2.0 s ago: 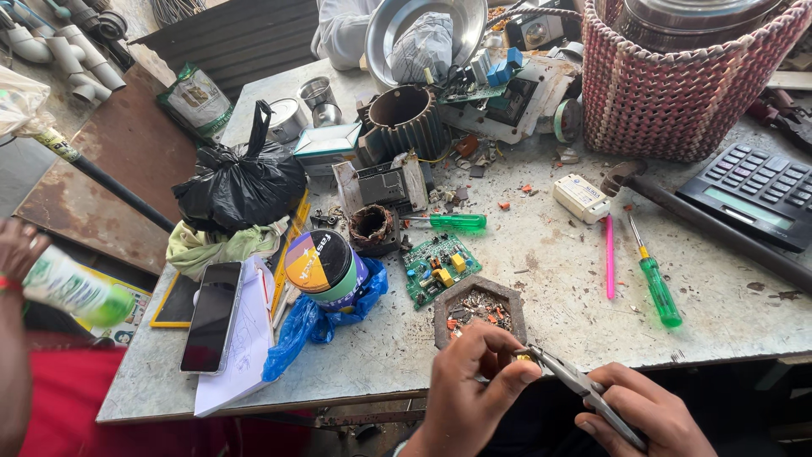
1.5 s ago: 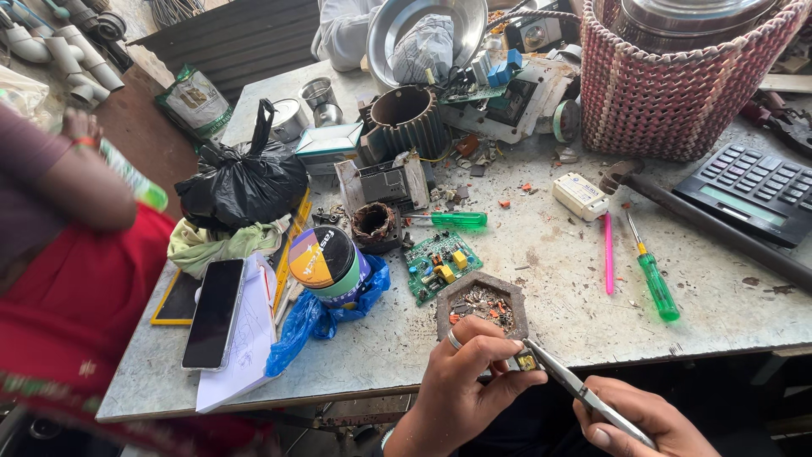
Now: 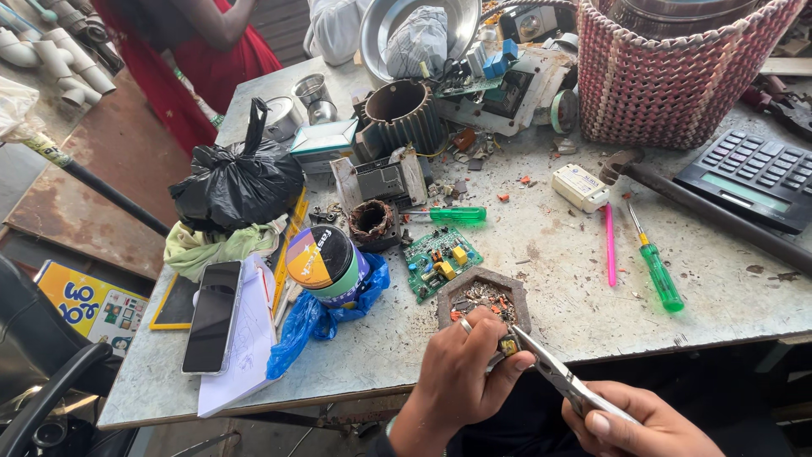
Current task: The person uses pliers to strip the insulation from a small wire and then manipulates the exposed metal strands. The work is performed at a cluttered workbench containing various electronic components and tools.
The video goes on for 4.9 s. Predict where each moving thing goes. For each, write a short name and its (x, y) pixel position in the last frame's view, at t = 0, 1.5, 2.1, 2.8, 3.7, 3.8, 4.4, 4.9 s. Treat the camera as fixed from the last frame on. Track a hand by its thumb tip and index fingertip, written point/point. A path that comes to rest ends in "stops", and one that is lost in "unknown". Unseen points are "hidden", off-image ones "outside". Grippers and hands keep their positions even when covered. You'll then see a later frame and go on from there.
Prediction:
metal needle-nose pliers: (574, 387) (582, 382) (591, 371) (591, 375) (581, 379) (580, 381) (595, 331) (551, 256)
small yellow wire-wound component: (507, 347) (517, 352) (527, 338) (534, 348) (525, 338) (525, 338) (513, 323) (491, 204)
left hand: (532, 358)/(501, 340) (504, 347)/(515, 337) (526, 353)/(514, 327) (539, 365)/(517, 340) (528, 349)/(516, 332) (527, 348)/(516, 331) (505, 330)/(502, 312) (497, 221)/(498, 194)
right hand: (588, 414)/(585, 424) (577, 403)/(608, 404) (580, 401)/(602, 389) (610, 372)/(611, 343) (579, 407)/(581, 374) (580, 409)/(579, 381) (614, 373)/(583, 365) (560, 282)/(553, 251)

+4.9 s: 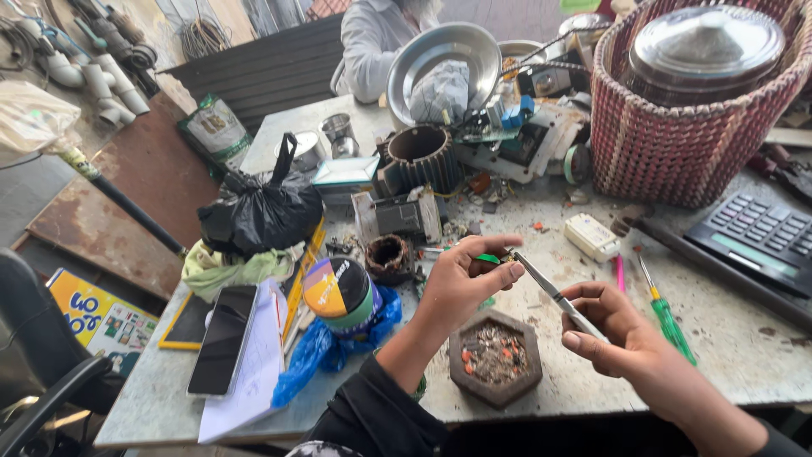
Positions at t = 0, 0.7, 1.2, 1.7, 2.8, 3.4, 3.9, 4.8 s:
metal needle-nose pliers: (566, 307) (553, 315) (563, 321) (564, 314) (529, 271) stops
left hand: (516, 270)/(516, 243) (500, 256)/(513, 240) (505, 271)/(512, 254) (501, 262)/(512, 244) (502, 270)/(511, 243) (492, 253)/(494, 236) (501, 264)/(502, 246) (504, 271)/(499, 244)
right hand: (576, 335)/(568, 301) (565, 354)/(556, 320) (566, 373)/(554, 348) (568, 350)/(552, 337) (544, 291)/(530, 263) (523, 256)/(512, 236) (520, 269)/(514, 245) (519, 268)/(514, 250)

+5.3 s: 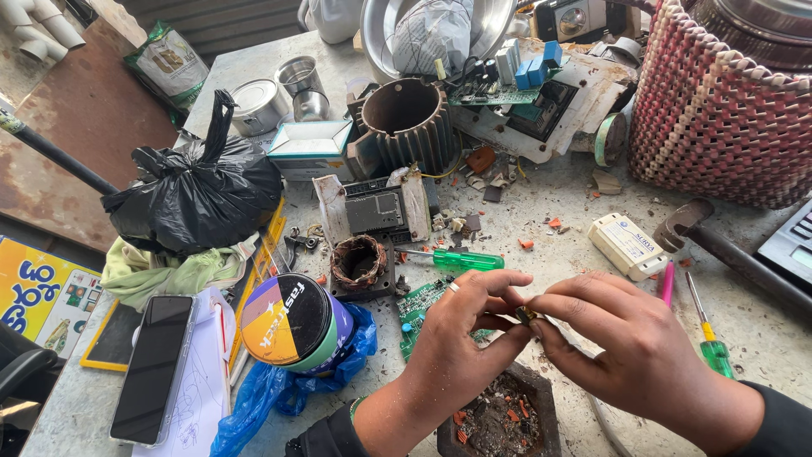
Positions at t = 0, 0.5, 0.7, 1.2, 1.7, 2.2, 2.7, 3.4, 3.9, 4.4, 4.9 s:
metal needle-nose pliers: (596, 405) (596, 405) (596, 405) (596, 405) (596, 405) (596, 405) (596, 405) (580, 359) (569, 312) (544, 315) (547, 332)
small yellow wire-wound component: (525, 315) (526, 317) (526, 318) (529, 315) (524, 308) (522, 301) (527, 307) (484, 263) (466, 252) (475, 258) (475, 259)
left hand: (532, 332)/(527, 280) (534, 333)/(533, 284) (533, 333)/(532, 286) (529, 330)/(536, 288) (526, 331)/(534, 287) (514, 311)/(520, 284) (516, 310)/(524, 291) (476, 270)/(483, 246) (463, 262)/(468, 239) (465, 263)/(479, 242) (468, 267)/(476, 245)
right hand: (541, 337)/(533, 304) (546, 335)/(536, 307) (547, 337)/(536, 308) (544, 332)/(540, 307) (549, 323)/(547, 304) (535, 328)/(528, 288) (539, 332)/(529, 295) (601, 383)/(614, 354) (581, 323)/(604, 308) (559, 331)/(557, 317) (559, 334)/(537, 334)

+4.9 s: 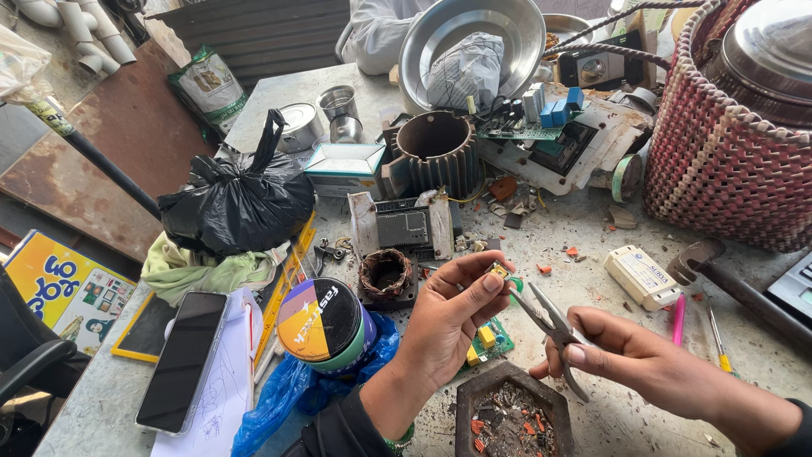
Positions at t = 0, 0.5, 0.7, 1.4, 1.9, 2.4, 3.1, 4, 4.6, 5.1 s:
metal needle-nose pliers: (565, 340) (568, 330) (565, 334) (576, 383) (566, 348) (567, 348) (573, 352) (593, 380) (571, 343) (579, 329)
small yellow wire-wound component: (499, 272) (505, 276) (504, 280) (518, 321) (494, 273) (501, 286) (511, 295) (525, 333) (512, 301) (484, 274)
left hand: (492, 278)/(499, 260) (504, 291)/(506, 268) (500, 289)/(505, 269) (501, 317)/(528, 303) (489, 284)/(495, 260) (503, 301)/(500, 275) (515, 314)/(513, 290) (512, 318)/(539, 331) (492, 283)/(513, 283) (467, 269)/(488, 261)
right hand: (573, 348)/(551, 349) (569, 336)/(568, 349) (568, 339)/(554, 351) (596, 384)/(579, 419) (582, 347)/(540, 366) (581, 346)/(537, 353) (577, 351)/(539, 361) (599, 383)/(595, 414) (587, 374)/(588, 359) (587, 352)/(568, 334)

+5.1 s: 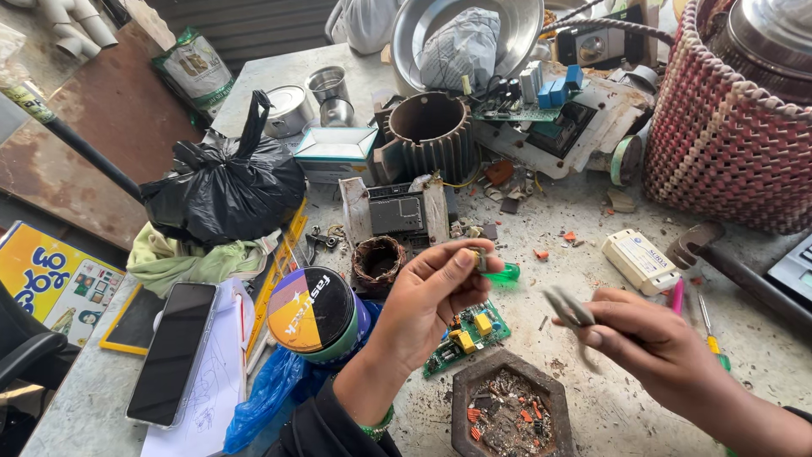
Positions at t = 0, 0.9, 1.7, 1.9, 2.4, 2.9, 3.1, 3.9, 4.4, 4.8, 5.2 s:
metal needle-nose pliers: (577, 314) (572, 321) (577, 304) (581, 299) (569, 300) (575, 323) (577, 331) (579, 339) (584, 357) (586, 367) (580, 328)
small yellow wire-wound component: (480, 259) (500, 273) (502, 271) (507, 275) (497, 281) (508, 276) (507, 283) (504, 287) (506, 301) (505, 318) (505, 287)
left hand: (462, 254)/(484, 245) (485, 267)/(505, 261) (489, 271)/(496, 263) (496, 278)/(499, 270) (503, 285)/(496, 276) (503, 290)/(507, 272) (505, 293)/(510, 273) (499, 297)/(508, 277) (500, 313)/(513, 287) (496, 329)/(512, 306) (497, 298)/(509, 279)
right hand: (585, 336)/(566, 318) (575, 341)/(584, 339) (588, 340)/(592, 316) (588, 337)/(596, 311) (575, 330)/(589, 297) (580, 344)/(570, 334) (586, 343)/(577, 352) (582, 349)/(562, 345) (600, 356)/(569, 384) (608, 369)/(580, 401) (590, 355)/(578, 333)

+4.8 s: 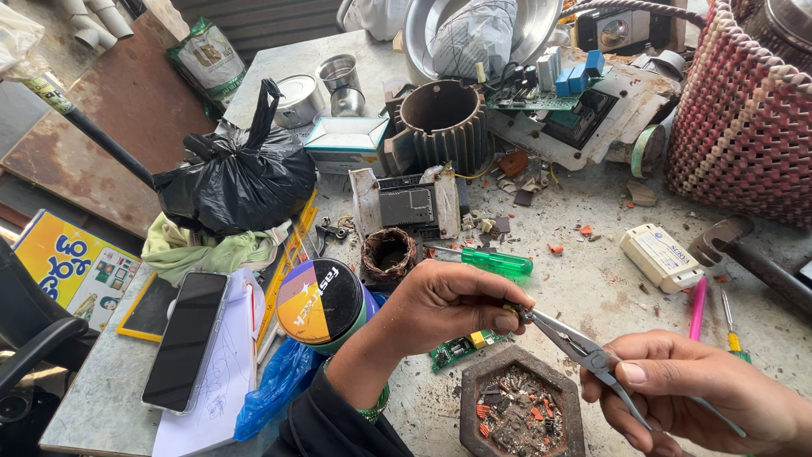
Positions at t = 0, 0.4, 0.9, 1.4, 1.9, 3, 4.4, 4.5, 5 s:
metal needle-nose pliers: (600, 363) (595, 323) (603, 354) (601, 314) (596, 306) (582, 321) (590, 324) (585, 314) (589, 311)
small yellow wire-wound component: (518, 311) (518, 279) (524, 301) (531, 288) (527, 284) (529, 295) (519, 277) (520, 278) (524, 298)
left hand: (508, 322)/(525, 300) (509, 291)/(522, 272) (512, 306)/(533, 285) (515, 291)/(527, 277) (518, 286)/(528, 272) (527, 311)/(531, 285) (515, 288)/(525, 260) (511, 287)/(526, 261) (538, 322)/(544, 292)
right hand: (624, 366)/(593, 398) (604, 351)/(593, 328) (624, 357)/(588, 383) (614, 349)/(610, 310) (607, 349)/(594, 289) (589, 351)/(591, 303) (607, 341)/(583, 306) (608, 336)/(591, 306) (607, 333)/(597, 305)

